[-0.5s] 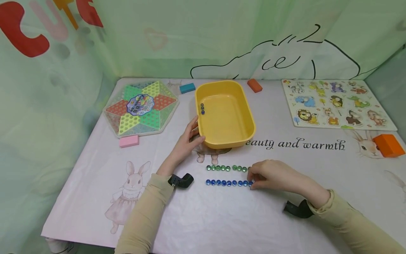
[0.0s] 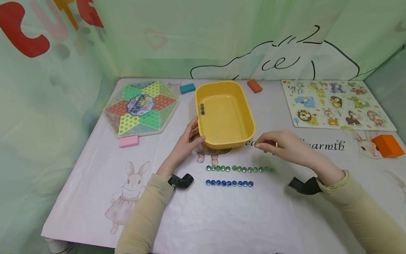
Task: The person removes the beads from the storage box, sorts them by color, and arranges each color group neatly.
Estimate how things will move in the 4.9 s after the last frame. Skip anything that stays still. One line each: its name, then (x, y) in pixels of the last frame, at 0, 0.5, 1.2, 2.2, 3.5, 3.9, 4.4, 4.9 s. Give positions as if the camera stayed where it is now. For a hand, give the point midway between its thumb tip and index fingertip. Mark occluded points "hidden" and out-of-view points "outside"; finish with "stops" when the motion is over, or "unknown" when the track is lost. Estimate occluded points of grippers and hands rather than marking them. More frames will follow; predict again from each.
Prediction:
dark blue glass bead: (203, 113) (203, 113) (203, 113) hidden (222, 134) (238, 153) (254, 175) (258, 184)
right hand: (264, 148) (241, 126) (215, 110) (215, 118) (232, 137) (247, 155) (262, 177) (266, 187)

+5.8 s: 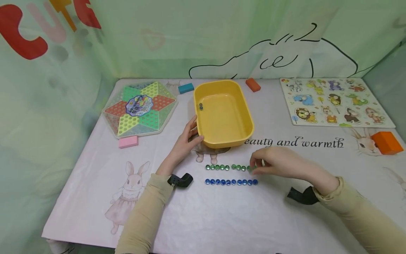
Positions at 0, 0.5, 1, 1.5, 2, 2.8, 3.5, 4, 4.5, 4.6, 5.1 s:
blue glass bead: (201, 108) (201, 108) (201, 108) (201, 108) (201, 108) hidden hidden hidden hidden hidden (242, 144)
right hand: (261, 172) (244, 146) (226, 122) (216, 112) (212, 109) (210, 113) (214, 114) (222, 112) (232, 123) (236, 126) (250, 147)

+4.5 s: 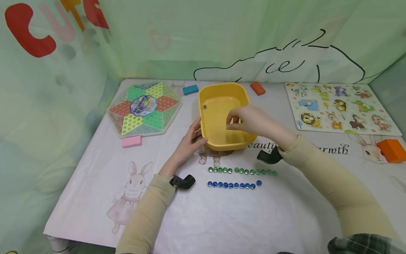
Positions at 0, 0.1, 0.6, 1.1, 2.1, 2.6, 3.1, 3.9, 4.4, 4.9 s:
blue glass bead: hidden hidden (246, 149) (263, 176) (265, 187) hidden hidden (265, 186) stops
right hand: (237, 127) (240, 130) (254, 152) (270, 179) (272, 189) (268, 183) (266, 185) (259, 152) (227, 114) (218, 106)

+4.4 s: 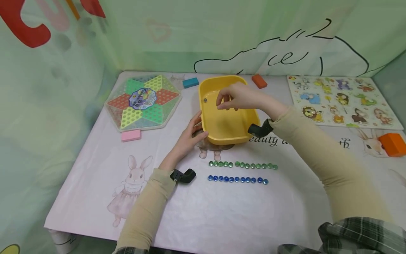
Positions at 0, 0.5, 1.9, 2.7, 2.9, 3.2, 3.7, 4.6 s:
blue glass bead: (205, 100) (205, 100) hidden (227, 119) (236, 128) (249, 144) (261, 165) (273, 180)
right hand: (228, 108) (218, 100) (218, 108) (237, 122) (246, 130) (259, 147) (269, 167) (280, 182)

